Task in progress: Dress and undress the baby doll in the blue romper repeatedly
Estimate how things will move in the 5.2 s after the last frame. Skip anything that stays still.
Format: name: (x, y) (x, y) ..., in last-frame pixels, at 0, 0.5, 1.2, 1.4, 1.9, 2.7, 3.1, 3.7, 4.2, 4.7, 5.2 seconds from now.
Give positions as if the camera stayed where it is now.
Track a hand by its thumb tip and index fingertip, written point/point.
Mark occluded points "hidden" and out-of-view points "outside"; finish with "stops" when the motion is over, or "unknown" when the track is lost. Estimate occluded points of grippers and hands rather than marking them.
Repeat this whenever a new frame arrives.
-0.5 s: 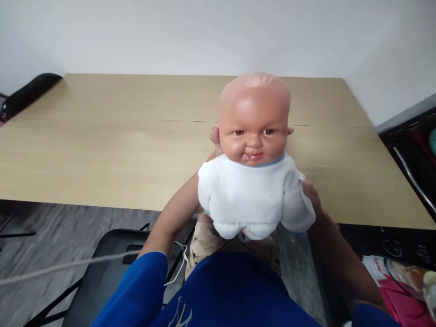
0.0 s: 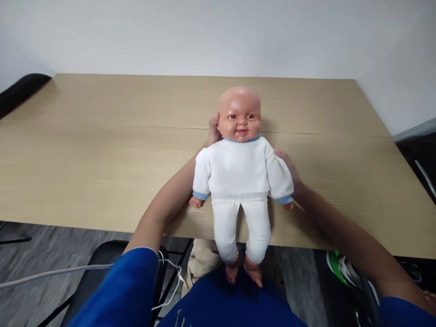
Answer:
baby doll in white outfit: (240, 179) (237, 155) (236, 153) (236, 153) (236, 153) (236, 154) (235, 151) (233, 145) stops
blue elephant romper: hidden hidden hidden hidden hidden hidden hidden (257, 253) (257, 253) (262, 272) (252, 233)
left hand: (213, 107)/(236, 106) (220, 93)/(238, 95) (227, 88)/(242, 95) (229, 90)/(242, 98) (232, 95)/(242, 100) (233, 94)/(242, 107) (235, 92)/(240, 105) (285, 179)/(267, 189) (243, 249)/(235, 226) (247, 313)/(240, 290) (236, 243)/(265, 197)
right hand: (270, 149)/(263, 156) (266, 153)/(264, 153) (265, 157)/(269, 162) (265, 157)/(268, 161) (265, 157)/(268, 161) (264, 157)/(269, 162) (264, 155)/(268, 156) (297, 216)/(303, 228) (279, 242)/(284, 236) (265, 273)/(264, 250) (249, 259)/(259, 219)

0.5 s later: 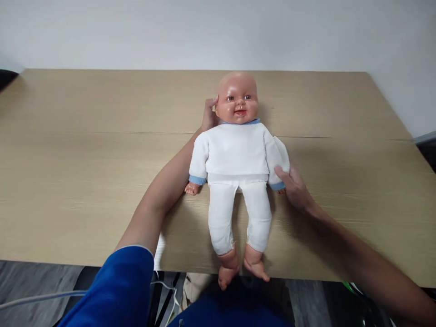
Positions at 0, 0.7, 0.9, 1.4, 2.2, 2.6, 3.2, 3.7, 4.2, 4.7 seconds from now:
baby doll in white outfit: (238, 165) (237, 164) (237, 164) (236, 164) (237, 165) (236, 161) (234, 154) stops
blue elephant romper: hidden hidden hidden hidden hidden hidden (265, 285) (265, 285) (271, 310) (269, 316)
left hand: (216, 91)/(237, 93) (224, 85)/(242, 94) (227, 88)/(242, 97) (230, 93)/(243, 99) (232, 93)/(243, 107) (234, 90)/(240, 106) (312, 224)/(285, 233) (247, 272)/(237, 241) outside outside/(287, 259)
right hand: (273, 164)/(269, 161) (272, 168)/(275, 172) (272, 169)/(274, 171) (272, 169)/(273, 171) (270, 169)/(274, 171) (270, 165)/(273, 164) (315, 249)/(323, 264) (287, 262)/(292, 253) (275, 309)/(271, 276) outside/(278, 291)

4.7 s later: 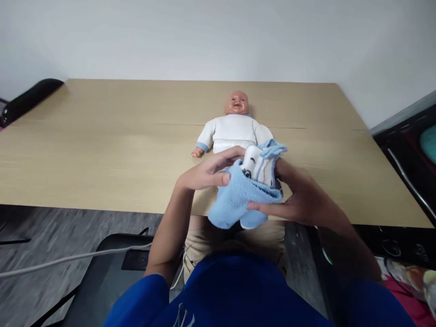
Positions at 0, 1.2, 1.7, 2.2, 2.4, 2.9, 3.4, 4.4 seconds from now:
blue elephant romper: (245, 189) (236, 136) (233, 142) (240, 143) (243, 144) (244, 137) (242, 133) (252, 127)
left hand: (233, 184)/(255, 163) (208, 41)/(204, 62) (204, 31)/(196, 70) (222, 75)/(216, 93) (242, 129)/(238, 121) (245, 115)/(240, 110) (245, 118)/(239, 120) unknown
right hand: (243, 207)/(250, 180) (253, 133)/(247, 105) (239, 147)/(227, 101) unknown

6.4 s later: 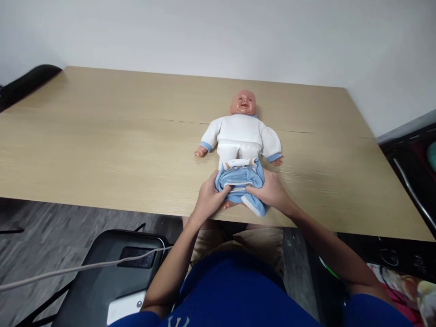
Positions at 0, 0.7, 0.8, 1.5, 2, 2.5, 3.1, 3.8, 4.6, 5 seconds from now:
blue elephant romper: (241, 183) (241, 178) (240, 182) (236, 190) (236, 172) (251, 174) (254, 179) (256, 179) (256, 176) (254, 171)
left hand: (228, 184)/(226, 181) (226, 183)/(223, 180) (225, 187)/(222, 184) (223, 194)/(221, 188) (221, 171)/(223, 168) (237, 168)/(232, 150) (259, 164)/(255, 162) (258, 174)/(258, 174) (261, 165)/(260, 169) (250, 178)/(252, 174)
right hand: (246, 186)/(250, 180) (245, 178)/(257, 178) (241, 182)/(252, 182) (235, 192)/(234, 180) (238, 179)/(240, 168) (261, 165)/(253, 155) (265, 165)/(256, 167) (269, 166)/(259, 167) (275, 186)/(257, 181) (271, 167)/(257, 172)

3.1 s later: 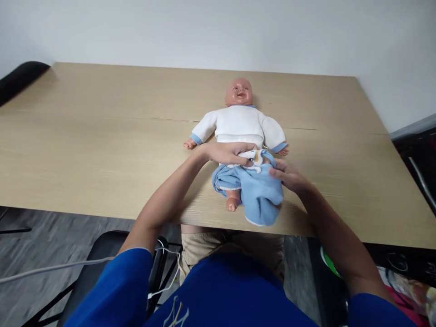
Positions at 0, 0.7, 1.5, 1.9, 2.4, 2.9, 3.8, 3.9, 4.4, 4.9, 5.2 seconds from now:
blue elephant romper: (253, 184) (255, 184) (255, 181) (253, 176) (255, 177) (255, 175) (255, 195) (254, 195) (250, 197) (253, 188) (249, 182)
left hand: (258, 170)/(254, 165) (256, 181)/(258, 179) (260, 171)/(259, 174) (247, 187)/(251, 179) (254, 180)/(255, 176) (259, 177)/(257, 175) (249, 185)/(255, 176) (247, 187)/(256, 176) (242, 193)/(258, 175) (248, 193)/(257, 170) (248, 187)/(248, 179)
right hand: (265, 170)/(256, 170) (270, 170)/(258, 170) (276, 194)/(257, 185) (271, 173)/(256, 176) (279, 204)/(261, 185) (267, 191)/(255, 169) (263, 199)/(265, 194) (261, 201)/(263, 203) (260, 201)/(259, 198) (258, 195)/(270, 181) (262, 185)/(265, 183)

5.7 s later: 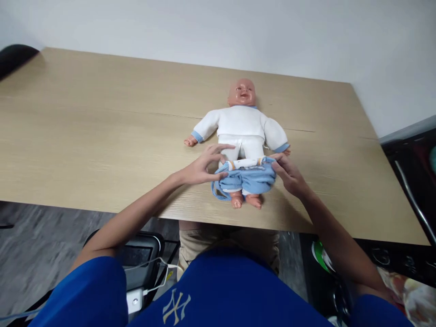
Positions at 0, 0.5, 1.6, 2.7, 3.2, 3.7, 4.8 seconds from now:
baby doll in white outfit: (241, 135) (241, 135) (241, 135) (239, 143) (238, 142) (238, 142) (240, 145)
blue elephant romper: (245, 179) (245, 174) (240, 158) (238, 162) (236, 161) (236, 157) (239, 160)
left hand: (230, 176)/(225, 169) (228, 168)/(221, 167) (222, 131)/(216, 141) (223, 131)/(216, 138) (215, 129)/(212, 139) (213, 132)/(210, 139) (214, 128)/(211, 136)
right hand: (270, 162)/(269, 167) (263, 148)/(262, 156) (263, 135)/(264, 144) (258, 137)/(262, 146) unknown

